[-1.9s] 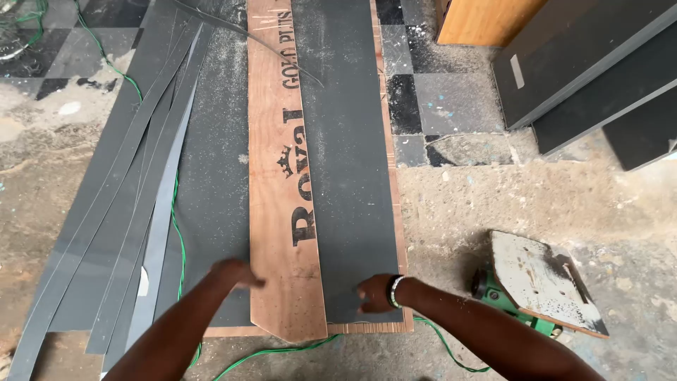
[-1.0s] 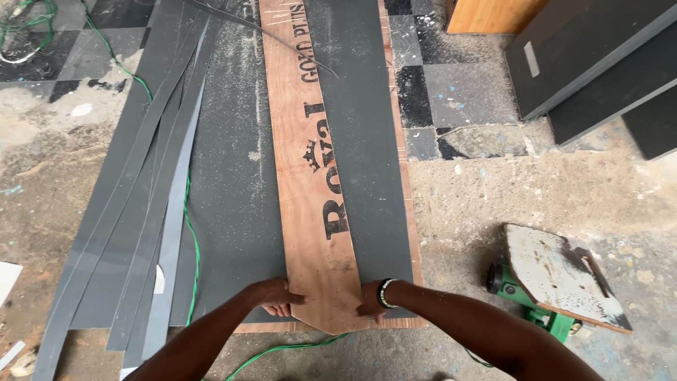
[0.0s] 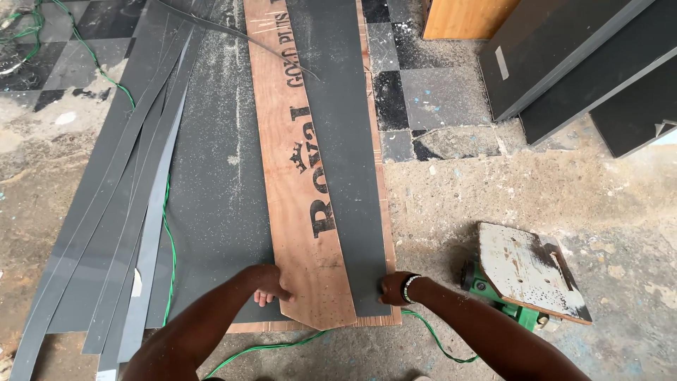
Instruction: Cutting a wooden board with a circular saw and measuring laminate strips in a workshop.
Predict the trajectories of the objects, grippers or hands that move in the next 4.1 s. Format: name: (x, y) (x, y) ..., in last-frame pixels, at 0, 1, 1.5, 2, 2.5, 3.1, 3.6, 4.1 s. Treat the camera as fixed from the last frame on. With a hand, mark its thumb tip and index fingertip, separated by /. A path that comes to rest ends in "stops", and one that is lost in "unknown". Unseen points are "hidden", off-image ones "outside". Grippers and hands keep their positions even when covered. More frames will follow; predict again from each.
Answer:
left hand: (292, 304)/(268, 299) (305, 300)/(295, 295) (304, 301)/(291, 297) (305, 301)/(292, 295) (303, 303)/(288, 300) (305, 298)/(294, 304) (306, 297)/(296, 298) (307, 298)/(296, 296)
right hand: (378, 301)/(397, 302) (353, 297)/(374, 302) (354, 297)/(377, 301) (355, 297)/(378, 307) (369, 290)/(390, 293) (362, 333)/(358, 343) (362, 316)/(351, 329) (364, 311)/(356, 326)

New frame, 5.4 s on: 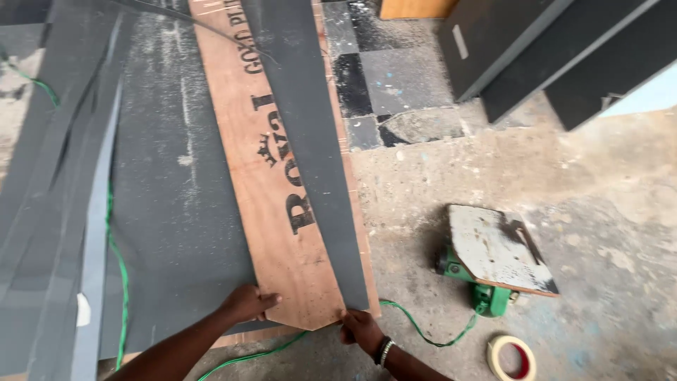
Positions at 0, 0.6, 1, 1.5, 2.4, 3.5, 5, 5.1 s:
long plywood board printed Royal Gold Plus: (260, 155) (267, 154) (259, 159) (260, 159) (258, 158) (276, 163) (291, 216) (291, 217)
left hand: (279, 298)/(271, 304) (283, 298)/(275, 304) (275, 303)/(267, 308) (274, 304)/(268, 306) (273, 304)/(266, 306) (265, 310)/(251, 315) (281, 303)/(259, 312) (281, 304)/(258, 312)
right hand: (343, 310)/(338, 324) (357, 306)/(356, 324) (345, 311)/(342, 328) (344, 312)/(340, 327) (344, 312)/(340, 329) (331, 335)/(333, 357) (338, 339)/(330, 349) (339, 333)/(332, 346)

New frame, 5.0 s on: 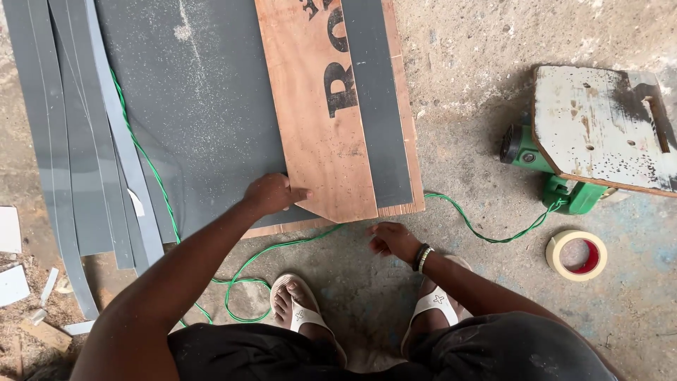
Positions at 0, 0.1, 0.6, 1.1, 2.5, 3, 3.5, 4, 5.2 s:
long plywood board printed Royal Gold Plus: (315, 95) (316, 97) (314, 100) (316, 97) (283, 59) (310, 98) (306, 99) (281, 41) (329, 38)
green twisted power cord: (299, 240) (299, 240) (299, 240) (299, 240) (355, 252) (355, 170) (337, 184) (340, 182) (341, 177)
left hand: (313, 195)/(293, 203) (313, 196)/(292, 203) (312, 196)/(290, 204) (319, 209)/(304, 196) (349, 198)/(312, 194) (307, 177)/(288, 167) (316, 194)/(298, 184) (301, 171)/(282, 149) (311, 155)/(280, 151)
right hand: (377, 227)/(369, 235) (378, 223)/(370, 233) (373, 213)/(372, 228) (379, 208)/(373, 218) (418, 256)/(405, 256) (425, 193)/(425, 186) (368, 210)/(384, 218) (373, 206)/(389, 210) (375, 207)/(384, 207)

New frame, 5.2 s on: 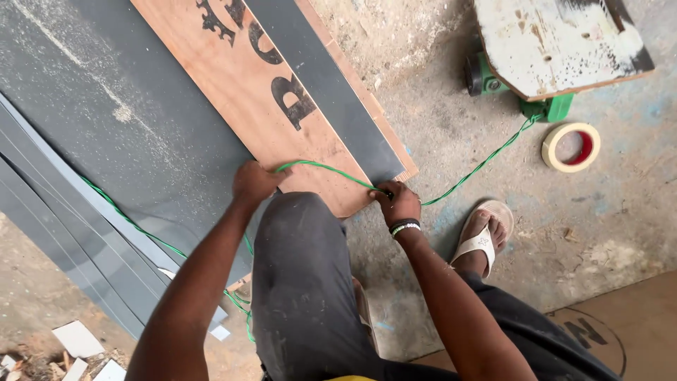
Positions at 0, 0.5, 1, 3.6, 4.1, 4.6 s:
long plywood board printed Royal Gold Plus: (259, 85) (267, 91) (269, 105) (263, 107) stops
left hand: (294, 174)/(266, 182) (303, 183)/(276, 191) (305, 184)/(278, 186) (307, 195)/(286, 198) unknown
right hand: (372, 193)/(380, 189) (373, 193)/(380, 189) (373, 193)/(380, 191) (552, 39)/(549, 28) unknown

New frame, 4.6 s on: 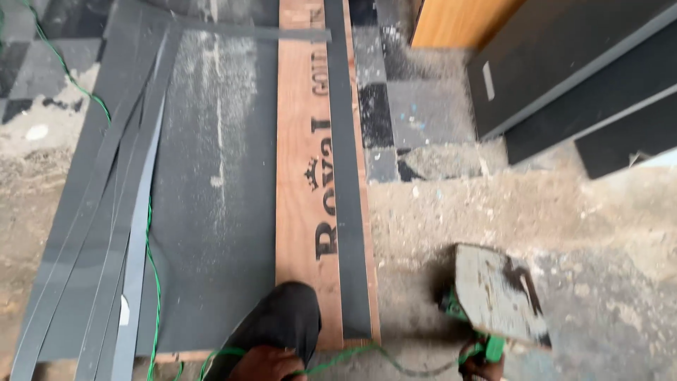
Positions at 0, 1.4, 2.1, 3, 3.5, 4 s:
green circular saw with wooden base: (495, 303) (377, 327) (384, 321) (382, 295) (379, 258) (376, 226)
right hand: (489, 352)/(485, 344) outside outside outside (393, 348)/(377, 353) (389, 301)/(373, 308)

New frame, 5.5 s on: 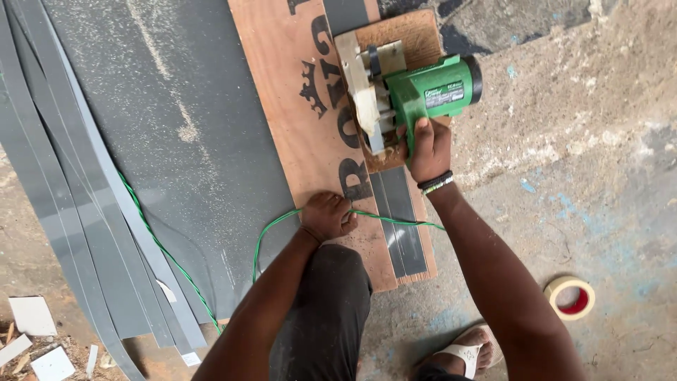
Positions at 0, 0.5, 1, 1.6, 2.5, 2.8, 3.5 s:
green circular saw with wooden base: (404, 91) (392, 39) outside outside outside outside outside
green twisted power cord: (362, 214) (361, 210) (345, 131) (289, 13) outside outside (194, 46)
left hand: (353, 211)/(342, 211) (351, 209)/(342, 209) (310, 128)/(298, 119) (258, 8)/(230, 8) outside (248, 2)/outside outside
right hand: (425, 118)/(402, 136) (412, 48)/(390, 77) outside/(374, 14) outside outside outside outside

